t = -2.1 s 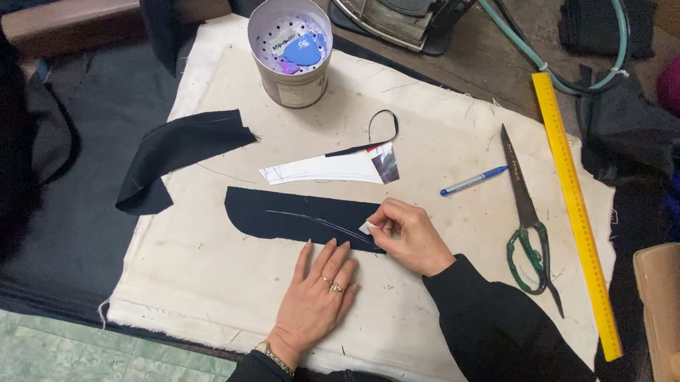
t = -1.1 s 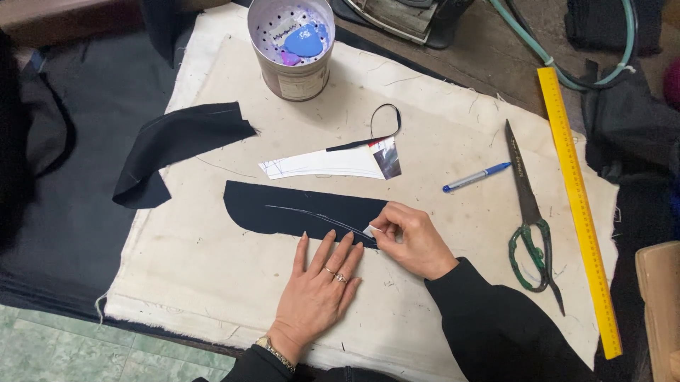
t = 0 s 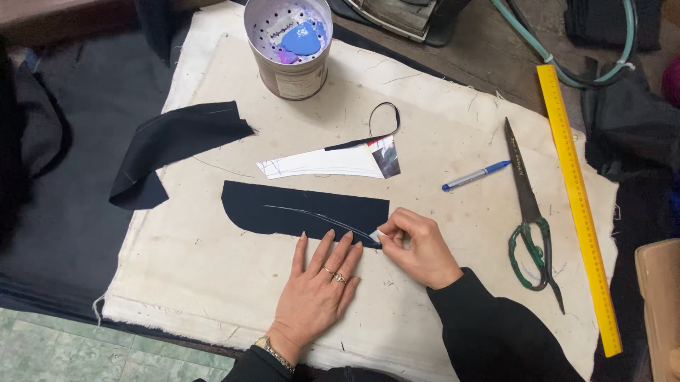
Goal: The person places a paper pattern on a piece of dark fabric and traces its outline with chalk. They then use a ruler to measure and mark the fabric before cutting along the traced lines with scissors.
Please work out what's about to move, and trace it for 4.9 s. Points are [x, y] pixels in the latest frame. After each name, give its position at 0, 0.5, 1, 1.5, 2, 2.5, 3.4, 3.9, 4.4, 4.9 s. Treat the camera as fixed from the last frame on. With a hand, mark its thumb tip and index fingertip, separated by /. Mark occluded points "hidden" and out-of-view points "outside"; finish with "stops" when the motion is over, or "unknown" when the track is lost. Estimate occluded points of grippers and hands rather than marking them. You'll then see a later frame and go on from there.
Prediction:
white tailor's chalk: [376, 236] [378, 236] [372, 234] [381, 239] [380, 241] [406, 228] [442, 225] [419, 242] [406, 237] [404, 237]
white paper pattern: [335, 161] [335, 161] [335, 161] [335, 161] [335, 161] [335, 161] [355, 150] [349, 204] stops
left hand: [360, 279]/[362, 243] [359, 278]/[362, 242] [360, 277]/[362, 242] [359, 278]/[361, 242] [359, 277]/[361, 242] [336, 240]/[342, 223] [310, 163]/[306, 162] [307, 192]/[301, 185] [304, 187]/[299, 184] [300, 189]/[297, 185]
right hand: [380, 235]/[384, 239] [383, 235]/[386, 240] [376, 233]/[379, 237] [385, 236]/[389, 244] [384, 239]/[391, 247] [411, 231]/[409, 220] [448, 232]/[449, 231] [423, 247]/[425, 248] [410, 243]/[411, 243] [409, 242]/[410, 243]

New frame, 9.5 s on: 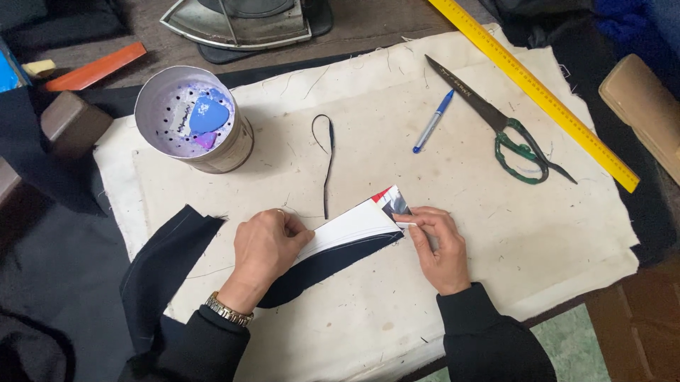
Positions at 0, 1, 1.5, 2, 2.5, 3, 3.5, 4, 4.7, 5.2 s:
white tailor's chalk: [405, 225] [406, 224] [405, 223] [405, 223] [404, 223] [405, 223] [404, 222] [403, 222] [327, 251] [283, 269]
left hand: [306, 235]/[302, 236] [305, 236]/[301, 236] [304, 237]/[299, 238] [273, 261]/[271, 249] [276, 260]/[272, 252] [276, 260]/[268, 250] [276, 269]/[304, 246] [284, 268]/[326, 243] [277, 248]/[329, 242] [310, 246]/[323, 242]
right hand: [409, 224]/[410, 227] [410, 224]/[411, 225] [409, 224]/[410, 225] [413, 226]/[411, 223] [412, 226]/[410, 219] [411, 224]/[410, 221] [411, 226]/[411, 221] [412, 225]/[410, 221] [338, 256]/[338, 254] [285, 271]/[283, 275]

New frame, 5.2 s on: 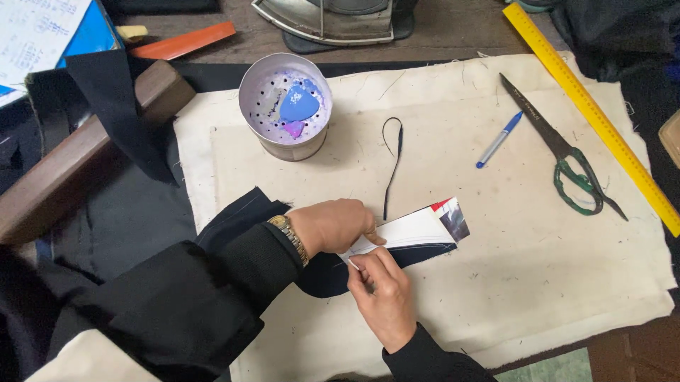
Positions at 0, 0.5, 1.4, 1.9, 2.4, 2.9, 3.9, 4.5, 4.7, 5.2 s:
white tailor's chalk: [353, 263] [337, 254] [424, 270] [469, 220] [481, 207] [482, 201] [484, 193] stops
white paper pattern: [406, 230] [407, 230] [408, 230] [416, 232] [379, 213] [277, 205] stops
dark fabric piece with curved chalk lines: [340, 273] [340, 273] [340, 273] [340, 273] [340, 273] [340, 273] [373, 256] [369, 252] [370, 254] [385, 265]
yellow ruler: [595, 119] [595, 119] [595, 119] [595, 119] [595, 119] [595, 119] [595, 119] [571, 96] [578, 88] [511, 222]
left hand: [368, 244]/[378, 242] [355, 246]/[383, 243] [347, 239]/[386, 244] [374, 260]/[383, 228] [348, 223]/[344, 226] [301, 280]/[276, 271] [323, 275]/[299, 279] [309, 273]/[297, 284] [305, 280]/[294, 287] [335, 292]/[337, 273]
right hand: [353, 265]/[352, 269] [344, 257]/[341, 262] [429, 277]/[432, 273] [475, 223]/[478, 221] [492, 207]/[491, 206] [491, 200]/[493, 201] [442, 234]/[455, 229] [603, 151]/[617, 140] [620, 142]/[631, 141] [527, 215]/[538, 214]

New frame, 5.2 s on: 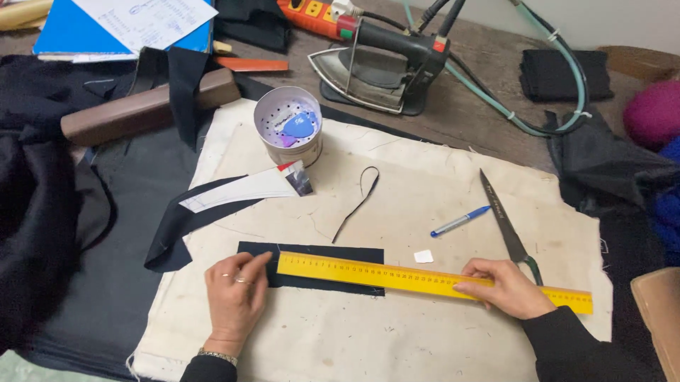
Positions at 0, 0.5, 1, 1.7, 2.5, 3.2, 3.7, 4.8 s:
dark fabric piece with curved chalk lines: [312, 274] [312, 274] [312, 274] [312, 274] [323, 263] [368, 304] [370, 282] [369, 290]
yellow ruler: [433, 283] [431, 275] [437, 269] [436, 267] [557, 219] [569, 269] stops
large green-handled scissors: [517, 253] [517, 253] [517, 253] [517, 253] [517, 253] [517, 253] [522, 248] [490, 380]
left hand: [261, 270]/[267, 253] [275, 274]/[287, 253] [275, 272]/[289, 250] [273, 267]/[286, 246] [266, 264]/[264, 258] [357, 324]/[354, 315] [308, 283]/[305, 287] [322, 307]/[326, 288]
right hand: [455, 287]/[466, 290] [450, 277]/[462, 282] [447, 270]/[468, 277] [454, 267]/[470, 273] [566, 274]/[575, 268] [412, 274]/[405, 278] [523, 287]/[533, 261] outside

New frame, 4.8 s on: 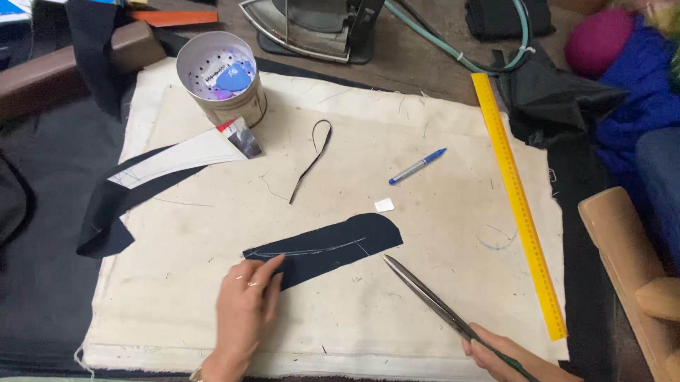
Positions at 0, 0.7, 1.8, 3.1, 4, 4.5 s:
large green-handled scissors: [455, 320] [419, 308] [421, 305] [424, 307] [434, 282] [443, 245]
left hand: [278, 274]/[280, 254] [290, 272]/[294, 251] [291, 271]/[295, 250] [291, 271]/[295, 250] [352, 292]/[344, 263] [364, 283]/[358, 264]
right hand: [475, 348]/[456, 344] [420, 320]/[427, 338] [423, 318]/[430, 334] [420, 317]/[440, 338] [446, 298]/[459, 314] [454, 257]/[472, 263]

